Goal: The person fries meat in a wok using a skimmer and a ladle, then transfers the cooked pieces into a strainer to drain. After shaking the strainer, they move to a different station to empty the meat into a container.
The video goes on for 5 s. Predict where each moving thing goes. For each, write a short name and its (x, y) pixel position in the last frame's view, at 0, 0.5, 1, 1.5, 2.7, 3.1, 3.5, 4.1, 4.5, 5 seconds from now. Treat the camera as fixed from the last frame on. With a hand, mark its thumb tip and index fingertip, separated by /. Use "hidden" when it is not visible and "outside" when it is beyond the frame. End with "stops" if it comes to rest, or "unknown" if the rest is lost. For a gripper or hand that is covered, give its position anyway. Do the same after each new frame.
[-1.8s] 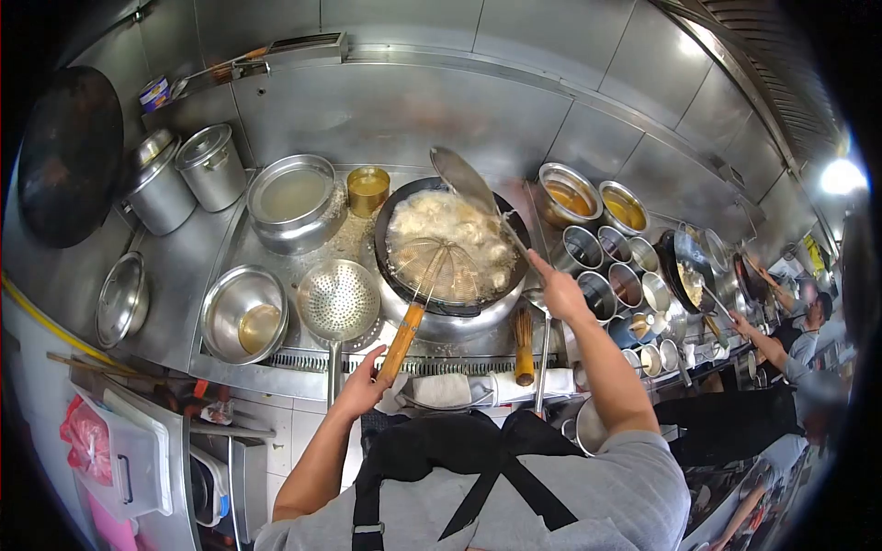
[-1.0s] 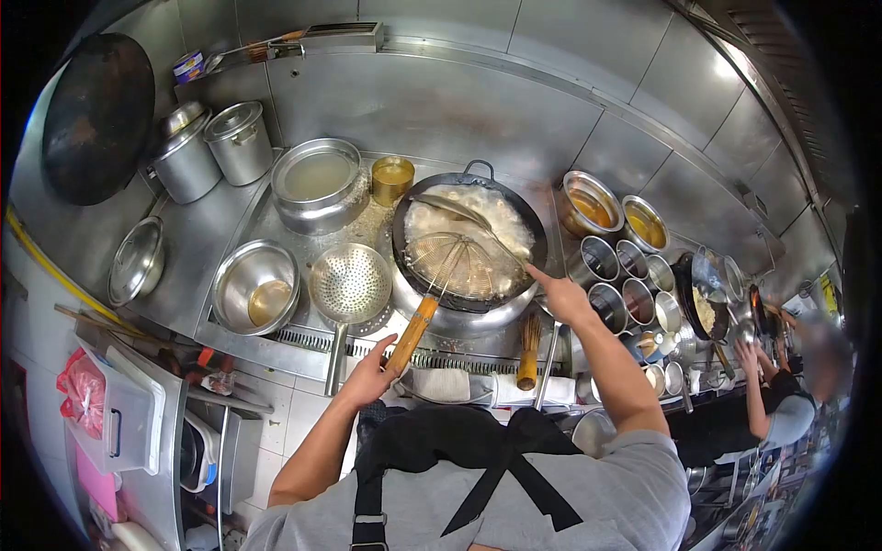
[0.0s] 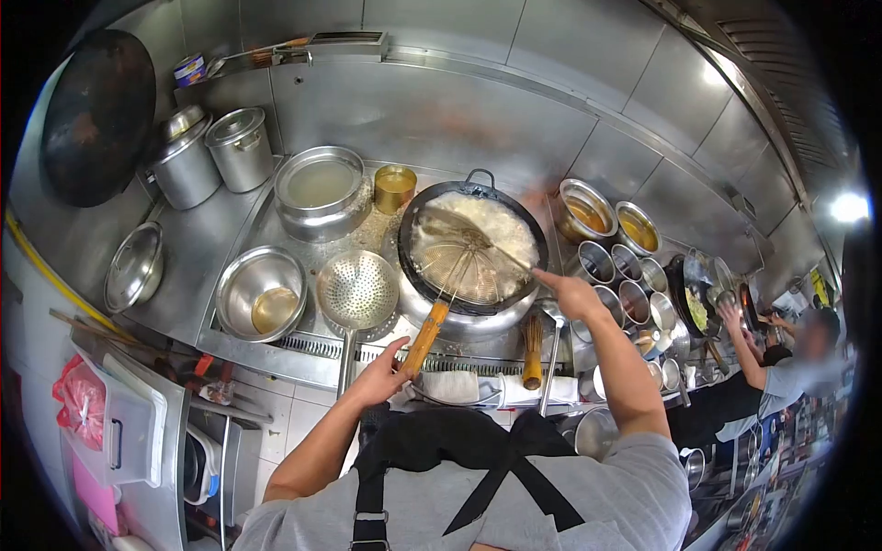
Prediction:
fine mesh skimmer with metal handle: (462, 229) (464, 218) (484, 208) (535, 199) (550, 240) (517, 266) (498, 237) (515, 228) (499, 211) (384, 249)
batch of pale fried meat strips: (485, 225) (489, 224) (470, 221) (493, 227) (493, 227) (493, 227) (500, 223) (512, 215) (498, 204) (383, 246)
left hand: (411, 371)/(407, 337) (410, 369)/(407, 334) (411, 366)/(407, 331) (423, 351)/(408, 339) (401, 341)/(392, 308) (403, 332)/(393, 302) (408, 335)/(396, 304) (410, 342)/(396, 310) (408, 366)/(403, 341) (347, 381)/(333, 365)
right hand: (573, 290)/(543, 264) (557, 291)/(534, 265) (560, 292)/(544, 262) (561, 325)/(559, 301) (557, 343)/(566, 309) (537, 337)/(542, 318) (515, 315)/(514, 302) (549, 335)/(546, 317) (551, 319)/(548, 297) (482, 332)/(471, 310)

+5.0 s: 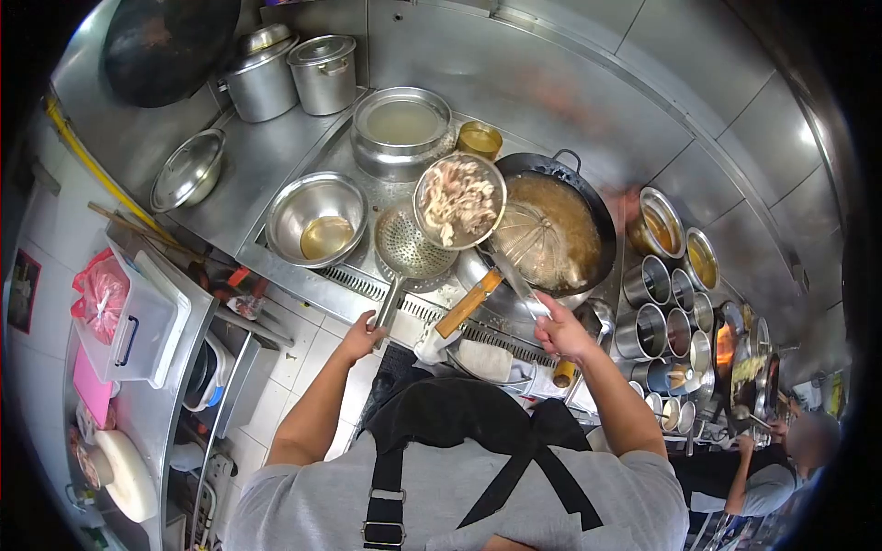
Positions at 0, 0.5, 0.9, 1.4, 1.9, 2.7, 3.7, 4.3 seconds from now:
fine mesh skimmer with metal handle: (462, 204) (442, 194) (563, 156) (618, 243) (606, 252) (559, 186) (486, 95) (476, 83)
batch of pale fried meat strips: (458, 200) (407, 239) stops
left hand: (384, 327)/(373, 308) (366, 319)/(359, 299) (440, 306)/(436, 288) (470, 299)/(484, 271) (477, 293)/(485, 271) (468, 346)/(472, 311) (311, 341)/(314, 317) (320, 337)/(321, 317)
right hand: (538, 317)/(533, 291) (528, 311)/(518, 280) (581, 309)/(590, 280) (600, 366)/(617, 335) (612, 354)/(615, 333) (587, 290)/(590, 270) (524, 204)/(524, 172) (505, 185)/(502, 153)

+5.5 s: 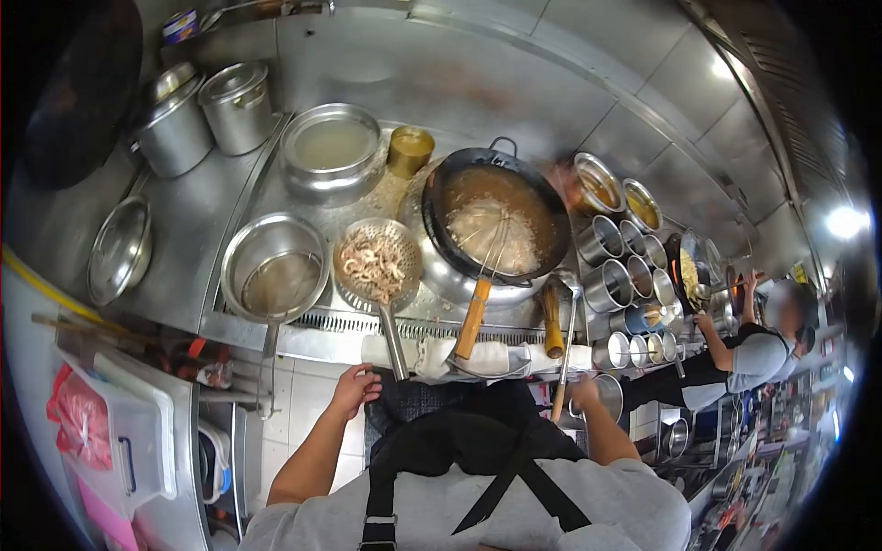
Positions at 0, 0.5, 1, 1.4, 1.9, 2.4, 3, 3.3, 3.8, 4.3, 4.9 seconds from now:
perforated steel strainer: (376, 264) (376, 265) (394, 263) (423, 176) (534, 199) (670, 443) outside outside outside (697, 478) (456, 217)
long steel ladle: (569, 299) (573, 299) (592, 287) (600, 207) (562, 268) (649, 528) hidden hidden hidden (679, 542) (621, 335)
batch of pale fried meat strips: (372, 263) (371, 265) (391, 262) (426, 173) (536, 196) (678, 452) outside outside outside outside hidden
left hand: (373, 372)/(372, 362) (402, 360)/(401, 354) (421, 348)/(416, 343) (457, 296)/(448, 282) (501, 313)/(501, 294) (593, 512)/(600, 505) outside outside outside (621, 517)/(638, 502) (454, 370)/(453, 339)
right hand: (565, 379)/(575, 376) (540, 416)/(554, 403) (577, 378)/(583, 373) (613, 347)/(615, 321) (583, 357)/(574, 332) outside outside outside outside outside (614, 437)/(619, 415)

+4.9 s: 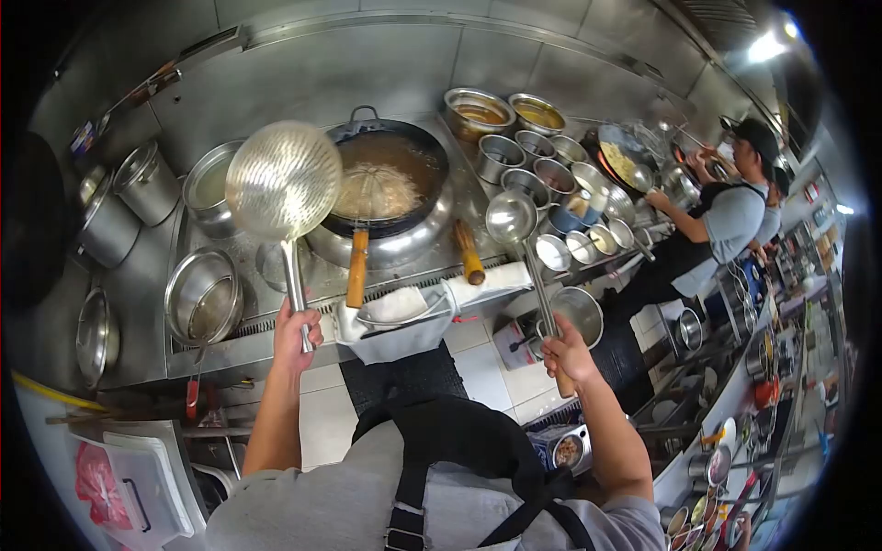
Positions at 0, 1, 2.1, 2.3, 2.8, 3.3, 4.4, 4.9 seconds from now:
wire spider skimmer with wooden handle: (367, 201) (367, 201) (326, 135) (271, 133) (184, 287) (205, 292) stops
fine mesh skimmer with metal handle: (211, 313) (207, 298) (477, 98) (435, 119) (371, 124) (375, 118) (444, 112) (435, 149)
perforated steel strainer: (284, 185) (279, 244) stops
long steel ladle: (514, 226) (475, 208) stops
left hand: (315, 312)/(312, 286) (232, 372)/(222, 372) (322, 214)/(306, 187) (299, 238)/(282, 215) (236, 342)/(228, 331) (245, 339)/(245, 334) (284, 437)/(286, 438) (273, 406)/(274, 406)
right hand: (547, 338)/(549, 313) (505, 277)/(494, 265) (503, 192)/(500, 180) (512, 225)/(502, 192) (480, 205)/(458, 172) (480, 206)/(460, 174) (499, 196)/(491, 164) (476, 217)/(473, 195)

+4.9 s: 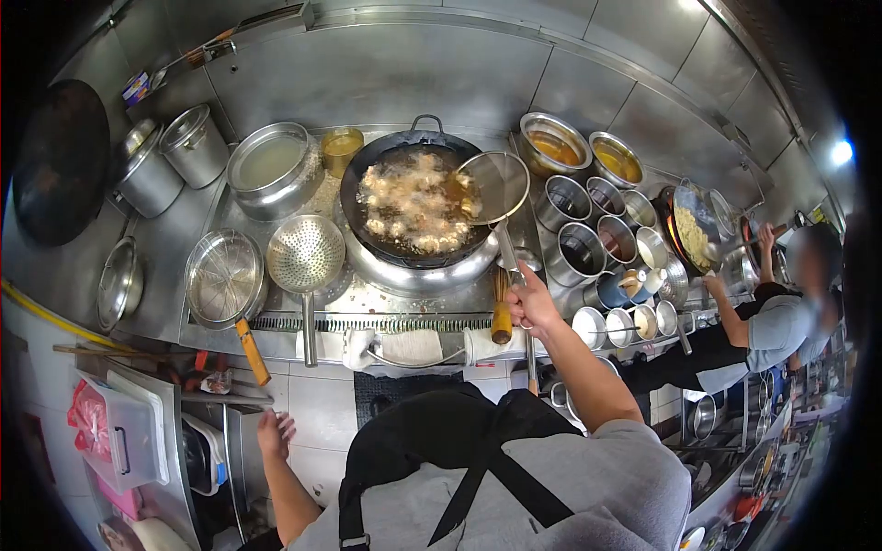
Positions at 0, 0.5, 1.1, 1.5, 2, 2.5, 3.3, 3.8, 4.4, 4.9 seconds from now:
wire spider skimmer with wooden handle: (227, 281) (224, 252) (295, 245) (305, 234) (305, 228) (314, 217) (317, 228) (302, 236) (300, 240) (292, 251)
fine mesh skimmer with metal handle: (492, 190) (410, 167) (481, 166) (451, 225) (460, 166) (409, 154) (457, 174) (413, 176) (366, 160) (424, 138)
batch of golden fried meat chunks: (416, 204) (416, 204) (416, 204) (416, 204) (310, 228) (323, 220) (322, 236) (305, 243) (300, 249) (293, 248)
left hand: (267, 407)/(270, 405) (255, 335)/(255, 333) (304, 351)/(305, 340) (309, 344)/(310, 332) (311, 343)/(312, 329) (319, 330)/(318, 323) (318, 340)/(317, 330) (310, 344)/(311, 336) (308, 344)/(307, 336) (304, 354)/(304, 347)
right hand: (514, 289)/(519, 259) (493, 292)/(489, 256) (523, 296)/(523, 252) (510, 316)/(506, 284) (515, 295)/(516, 262) (498, 298)/(493, 258) (519, 298)/(521, 263) (475, 289)/(470, 252) (469, 289)/(459, 253) (460, 248)/(463, 207)

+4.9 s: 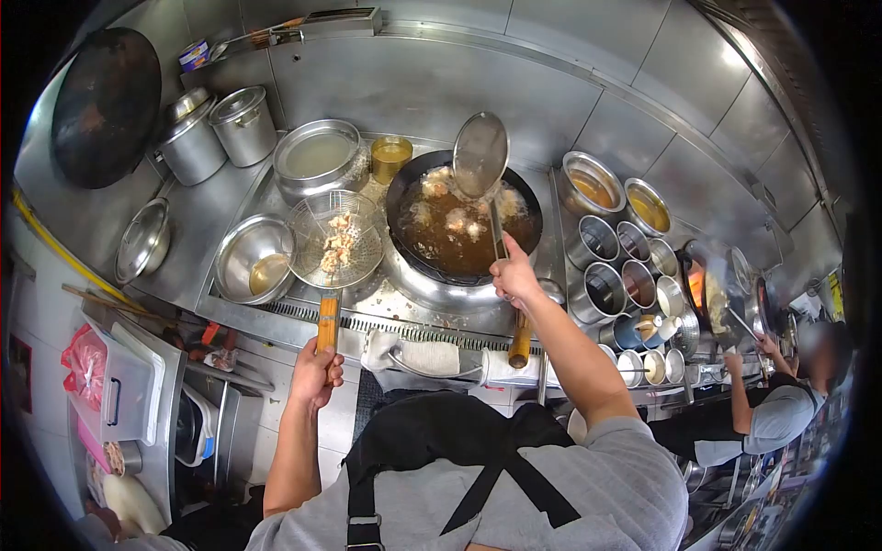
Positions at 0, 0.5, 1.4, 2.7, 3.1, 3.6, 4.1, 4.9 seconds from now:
wire spider skimmer with wooden handle: (335, 244) (336, 252) (329, 259) (366, 238) (367, 240) (362, 232) (338, 247) (348, 247)
fine mesh skimmer with metal handle: (481, 160) (461, 166) (457, 193) (489, 198) (488, 192) (486, 159) (475, 206) (530, 180)
batch of golden fried meat chunks: (338, 241) (339, 252) (331, 259) (370, 238) (372, 239) (369, 230) (343, 249) (355, 248)
left hand: (332, 343)/(333, 337) (331, 353)/(331, 346) (323, 364)/(323, 355) (349, 345)/(350, 337) (351, 346)/(352, 334) (347, 335)/(348, 329) (331, 349)/(332, 341) (336, 351)/(336, 344)
right hand: (499, 269)/(505, 231) (474, 278)/(480, 238) (472, 272)/(474, 255) (510, 283)/(512, 266) (515, 285)/(516, 267) (511, 301)/(515, 267) (503, 299)/(507, 278) (548, 285)/(553, 255)

